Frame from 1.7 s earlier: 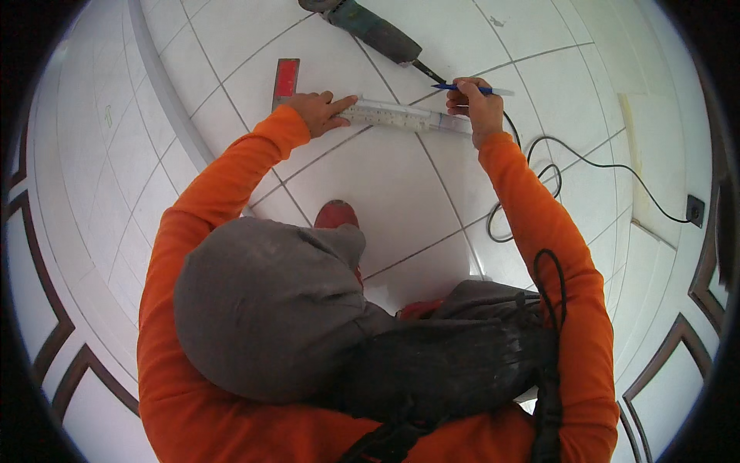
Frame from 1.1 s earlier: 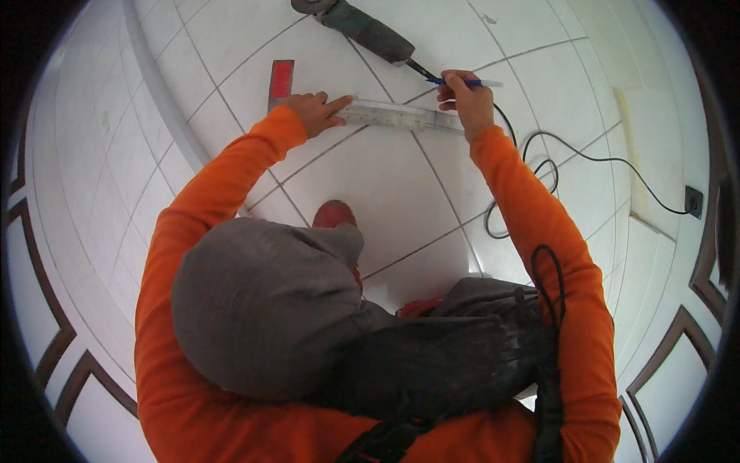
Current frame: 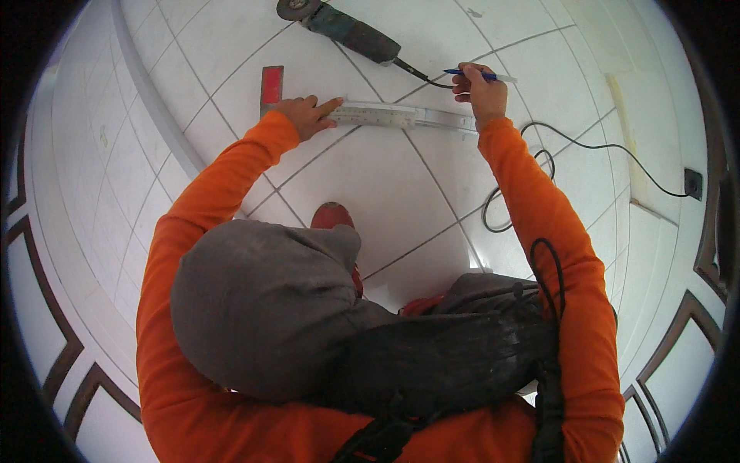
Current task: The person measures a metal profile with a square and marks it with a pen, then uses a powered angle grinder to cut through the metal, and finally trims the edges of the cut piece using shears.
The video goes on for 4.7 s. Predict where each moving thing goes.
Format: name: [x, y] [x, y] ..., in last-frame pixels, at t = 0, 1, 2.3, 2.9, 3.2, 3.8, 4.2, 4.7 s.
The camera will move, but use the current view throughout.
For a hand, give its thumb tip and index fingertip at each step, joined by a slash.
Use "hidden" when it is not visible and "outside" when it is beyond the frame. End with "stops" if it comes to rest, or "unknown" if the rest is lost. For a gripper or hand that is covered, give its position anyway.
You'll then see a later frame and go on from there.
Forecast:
steel try square with red handle: [335, 113] [336, 110] [337, 113] [337, 115] [337, 116] [338, 115] [306, 117] [251, 87]
short silver metal profile: [414, 116] [414, 116] [414, 116] [414, 116] [414, 116] [414, 116] [386, 113] [389, 142]
blue pen: [476, 75] [531, 112] [410, 95] [398, 100] [396, 102] [396, 101] [443, 90] [417, 155]
white pen cap: [506, 79] [555, 118] [441, 90] [425, 96] [424, 97] [424, 97] [444, 123] [426, 173]
left hand: [333, 126]/[340, 100] [331, 122]/[336, 98] [334, 125]/[340, 100] [335, 126]/[343, 101] [336, 126]/[343, 101] [337, 126]/[343, 100] [313, 131]/[307, 106] [244, 64]/[251, 76]
right hand: [466, 67]/[457, 67] [524, 104]/[518, 103] [395, 97]/[390, 94] [384, 103]/[379, 101] [384, 105]/[379, 104] [384, 104]/[378, 102] [432, 99]/[429, 84] [403, 168]/[406, 154]

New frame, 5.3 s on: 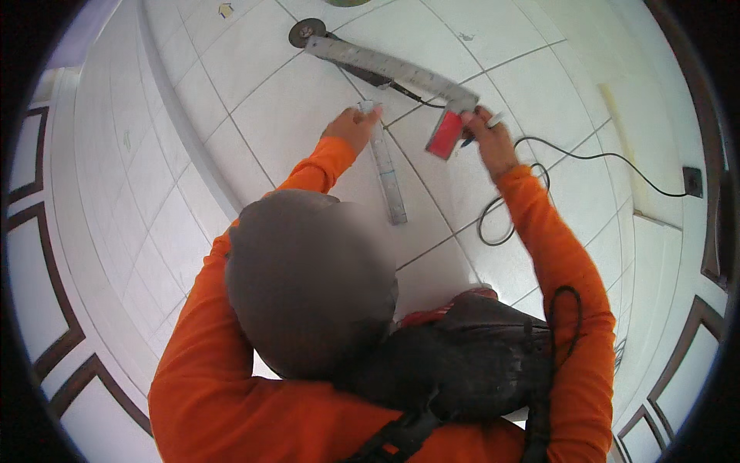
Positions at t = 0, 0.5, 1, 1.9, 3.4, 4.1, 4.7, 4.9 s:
steel try square with red handle: [425, 81] [473, 61] outside outside outside outside outside outside
short silver metal profile: [383, 160] [373, 137] [505, 23] [557, 57] [528, 85] [534, 54] [587, 62] [568, 57]
blue pen: [480, 132] [549, 134] [590, 100] [593, 111] [641, 92] [582, 99] [603, 109] [607, 113]
white pen cap: [494, 120] [567, 121] [610, 90] [610, 96] [662, 164] [592, 84] [614, 94] [616, 97]
left hand: [385, 111]/[368, 118] [388, 122]/[369, 106] outside [561, 3]/[543, 10] [553, 43]/[540, 45] outside/[538, 11] [587, 16]/[568, 7] [583, 12]/outside
right hand: [464, 114]/[458, 118] [531, 108]/[517, 116] [584, 56]/[560, 68] [590, 68]/[560, 65] [632, 94]/[631, 67] [574, 67]/[551, 62] [596, 69]/[574, 66] [598, 75]/[579, 70]

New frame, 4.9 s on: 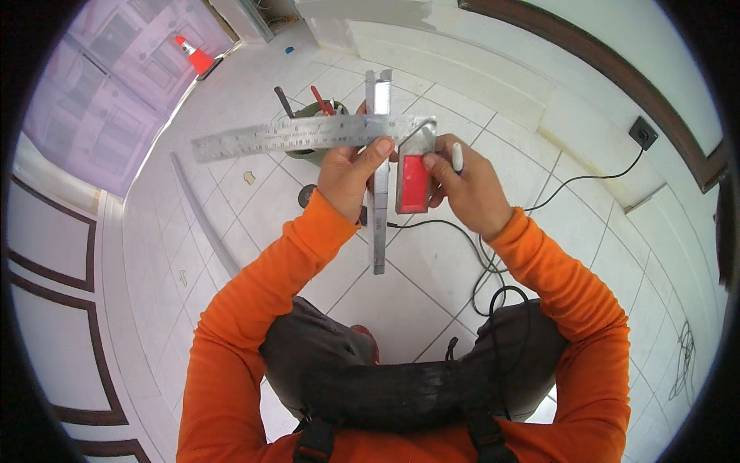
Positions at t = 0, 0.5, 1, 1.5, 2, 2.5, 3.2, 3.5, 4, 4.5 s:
steel try square with red handle: [358, 130] [352, 135] [353, 135] [368, 140] [366, 136] [364, 143] [365, 144] [365, 144] [369, 145] [370, 142]
short silver metal profile: [379, 175] [373, 178] [371, 177] [379, 182] [374, 181] [378, 186] [383, 185] [380, 183] [383, 185] [385, 191]
blue pen: [457, 171] [442, 179] [440, 181] [453, 156] [502, 163] [451, 173] [453, 172] [452, 174] [452, 176] [458, 148]
white pen cap: [457, 156] [440, 163] [437, 166] [509, 186] [541, 166] [451, 158] [454, 157] [451, 159] [452, 161] [513, 183]
left hand: [385, 138]/[379, 112] [369, 132]/[391, 137] [363, 133]/[391, 147] [387, 143]/[405, 146] [385, 141]/[398, 140] [394, 152]/[387, 147] [387, 147]/[390, 142] [383, 146]/[390, 144] [387, 152]/[395, 144] [397, 152]/[399, 148]
right hand: [428, 157]/[428, 160] [411, 168]/[413, 168] [409, 169]/[406, 169] [448, 157]/[444, 147] [491, 130]/[482, 140] [423, 159]/[423, 162] [425, 159]/[428, 157] [424, 157]/[426, 156] [423, 162]/[425, 159] [454, 155]/[447, 143]

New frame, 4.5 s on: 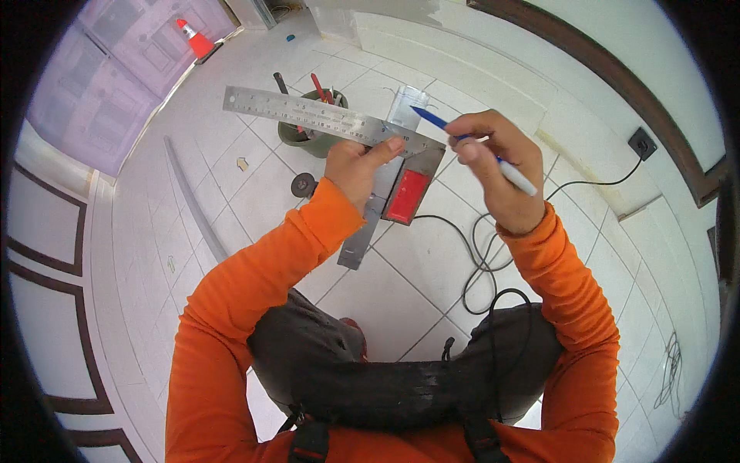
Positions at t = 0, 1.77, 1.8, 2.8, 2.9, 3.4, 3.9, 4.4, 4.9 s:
steel try square with red handle: [372, 130] [371, 120] [370, 119] [366, 119] [368, 118] [366, 119] [364, 114] [360, 117] [349, 116]
short silver metal profile: [384, 181] [381, 176] [384, 173] [381, 166] [383, 166] [382, 152] [387, 154] [378, 158] [366, 153]
blue pen: [465, 140] [458, 182] [458, 182] [451, 174] [452, 175] [448, 187] [451, 186] [444, 187] [442, 178]
white pen cap: [518, 178] [459, 155] [459, 154] [453, 160] [454, 160] [457, 165] [461, 165] [451, 163] [442, 164]
left hand: [399, 141]/[400, 139] [380, 126]/[398, 133] [380, 127]/[401, 135] [385, 124]/[396, 142] [386, 124]/[395, 148] [395, 130]/[391, 149] [392, 126]/[393, 137] [382, 122]/[388, 148] [360, 114]/[382, 137]
right hand: [461, 146]/[454, 134] [430, 154]/[430, 162] [430, 154]/[431, 163] [421, 155]/[425, 158] [422, 155]/[425, 158] [424, 157]/[422, 158] [428, 154]/[420, 153] [418, 158]/[413, 163] [414, 156]/[412, 152]

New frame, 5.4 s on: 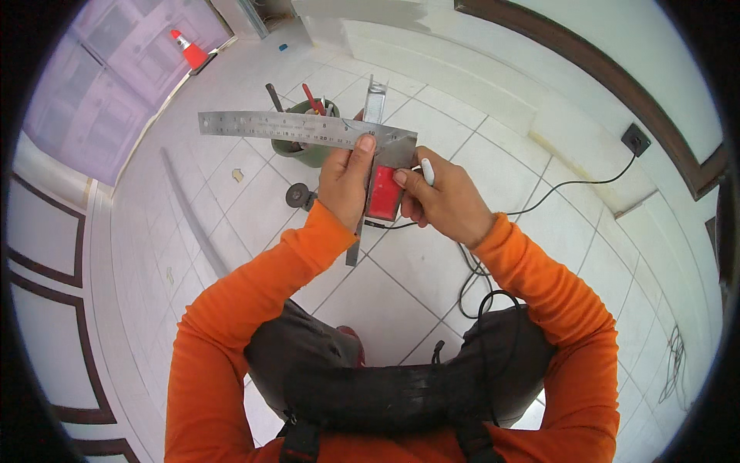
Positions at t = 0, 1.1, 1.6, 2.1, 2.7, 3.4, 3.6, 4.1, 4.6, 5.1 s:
steel try square with red handle: [349, 133] [348, 129] [340, 121] [351, 127] [358, 123] [353, 126] [349, 127] [350, 132] [351, 127] [347, 134]
short silver metal profile: [367, 175] [366, 167] [355, 164] [367, 165] [373, 163] [369, 170] [368, 170] stops
blue pen: [429, 185] [437, 195] [476, 154] [420, 205] [420, 206] [415, 212] stops
white pen cap: [427, 170] [443, 168] [514, 156] [437, 181] [443, 184] [438, 187] [439, 186] [439, 184] [441, 184] [432, 191]
left hand: [361, 133]/[381, 138] [364, 135]/[378, 161] [358, 122]/[365, 160] [377, 138]/[386, 149] [389, 151]/[384, 143] [370, 134]/[392, 149] [369, 135]/[391, 151] [365, 134]/[386, 142] [367, 133]/[384, 146] [360, 135]/[386, 155]
right hand: [397, 175]/[403, 169] [412, 166]/[415, 167] [463, 127]/[457, 131] [400, 186]/[402, 195] [403, 186]/[408, 196] [397, 190]/[402, 203] [399, 191]/[404, 203] [401, 190]/[402, 200] [402, 190]/[400, 198] [395, 195]/[397, 203]

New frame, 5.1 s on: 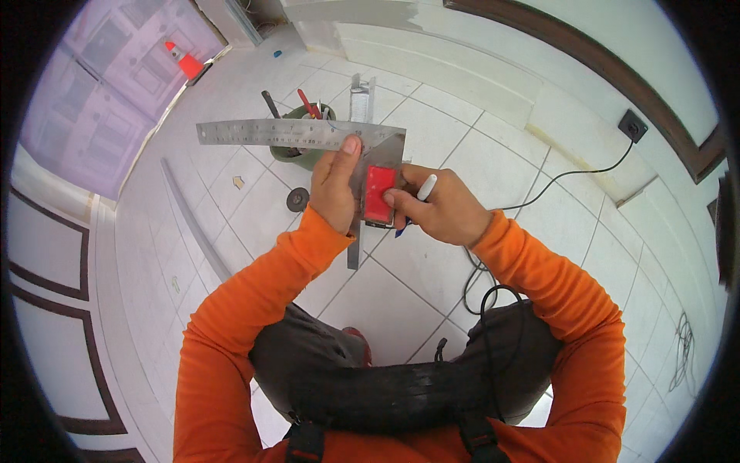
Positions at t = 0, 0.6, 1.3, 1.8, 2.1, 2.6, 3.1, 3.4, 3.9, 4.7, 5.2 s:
steel try square with red handle: [339, 135] [333, 135] [330, 136] [325, 131] [341, 137] [337, 135] [350, 220] [368, 261] [357, 273] stops
short silver metal profile: [357, 175] [348, 174] [340, 182] [331, 176] [339, 176] [332, 180] [339, 252] [365, 294] [339, 288] stops
blue pen: [413, 212] [413, 209] [413, 210] [460, 166] [441, 136] [445, 150] [496, 169] [461, 228] [414, 241] [421, 178] [383, 196]
white pen cap: [427, 188] [429, 183] [432, 180] [533, 147] [514, 174] [510, 186] [503, 142] [447, 222] [395, 239] [359, 218] [359, 218]
left hand: [351, 136]/[379, 154] [350, 138]/[373, 150] [347, 132]/[376, 159] [345, 134]/[367, 157] [375, 142]/[387, 146] [377, 144]/[381, 128] [366, 234]/[367, 242] [391, 281]/[387, 288] [363, 266]/[360, 262] [356, 223]/[362, 234] [357, 224]/[365, 232]
right hand: [390, 194]/[393, 202] [391, 192]/[396, 201] [390, 188]/[398, 203] [525, 116]/[465, 136] [459, 152]/[450, 133] [453, 153]/[445, 149] [472, 138]/[479, 158] [453, 235]/[457, 236] [406, 250]/[415, 249] [410, 165]/[409, 176] [388, 182]/[384, 189]

